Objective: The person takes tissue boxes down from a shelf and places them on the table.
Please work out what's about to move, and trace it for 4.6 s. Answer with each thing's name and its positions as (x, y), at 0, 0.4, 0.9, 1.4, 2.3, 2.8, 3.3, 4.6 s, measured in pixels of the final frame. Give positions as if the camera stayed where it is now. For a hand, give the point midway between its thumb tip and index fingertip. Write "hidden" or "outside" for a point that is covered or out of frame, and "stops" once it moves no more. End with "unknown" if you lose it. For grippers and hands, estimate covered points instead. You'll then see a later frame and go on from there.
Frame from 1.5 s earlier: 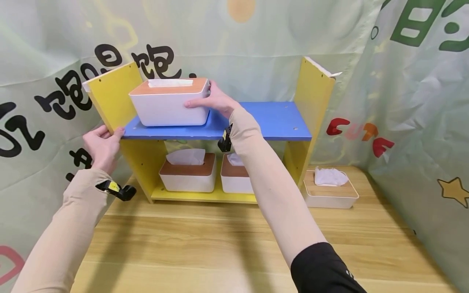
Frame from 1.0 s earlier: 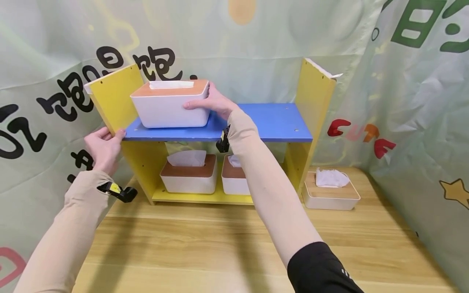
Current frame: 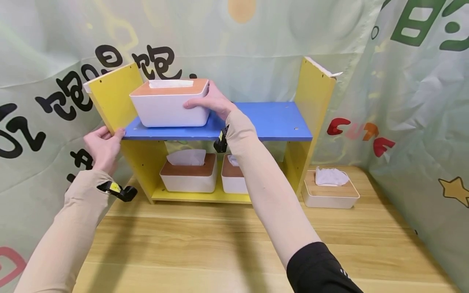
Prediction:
white tissue box with wooden lid and flat tissue: (171, 103) (172, 102) (173, 102) (173, 102) (172, 100) (173, 99) (176, 104) (186, 124)
right hand: (196, 92) (196, 93) (196, 90) (197, 89) (197, 88) (201, 87) (204, 92) (223, 114)

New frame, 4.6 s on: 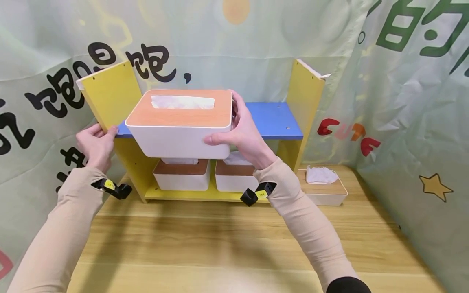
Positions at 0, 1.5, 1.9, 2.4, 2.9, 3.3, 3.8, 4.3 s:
white tissue box with wooden lid and flat tissue: (181, 122) (226, 180) (240, 191) (252, 201) (268, 211) (280, 214) (293, 216) (303, 219)
right hand: (218, 112) (257, 176) (269, 188) (280, 199) (294, 208) (305, 211) (320, 214) (328, 216)

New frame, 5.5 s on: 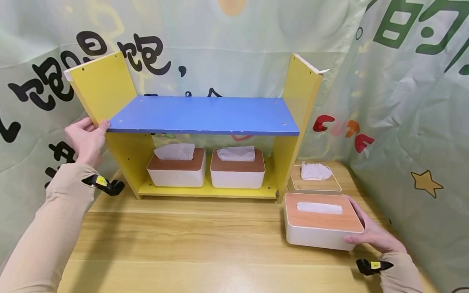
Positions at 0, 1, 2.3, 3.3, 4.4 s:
white tissue box with wooden lid and flat tissue: (322, 221) (332, 220) stops
right hand: (349, 215) (362, 219) (367, 199) (355, 200) (355, 201)

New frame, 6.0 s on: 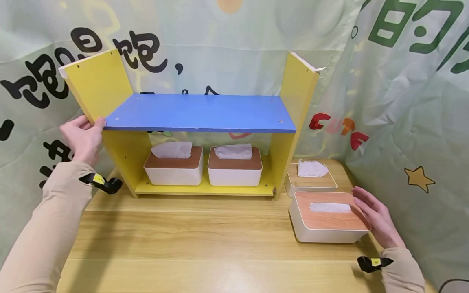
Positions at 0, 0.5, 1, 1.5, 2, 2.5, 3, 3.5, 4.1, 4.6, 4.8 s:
right hand: (361, 195) (361, 191) (361, 189) (351, 188) (335, 185) (307, 184) (288, 181) (271, 179) (264, 174) (261, 169) (261, 167)

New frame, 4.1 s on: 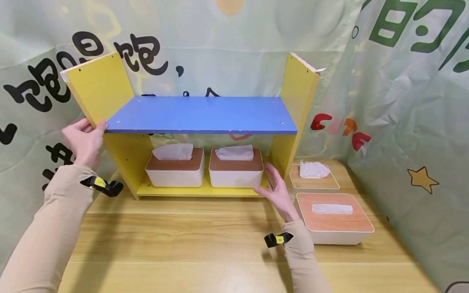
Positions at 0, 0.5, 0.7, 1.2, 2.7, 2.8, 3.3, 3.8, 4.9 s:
right hand: (265, 175) (262, 170) (262, 169) (260, 164) stops

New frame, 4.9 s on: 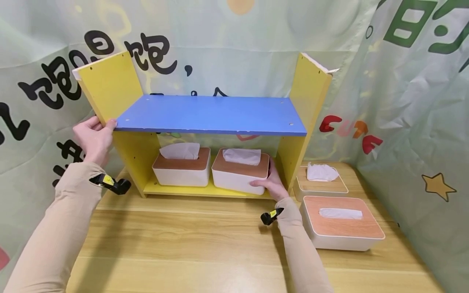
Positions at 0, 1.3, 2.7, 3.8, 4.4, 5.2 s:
white tissue box with wooden lid and raised tissue: (240, 171) (242, 178) (248, 203) (252, 214) stops
right hand: (264, 168) (268, 176) (273, 200) (277, 212) (278, 213) (281, 215)

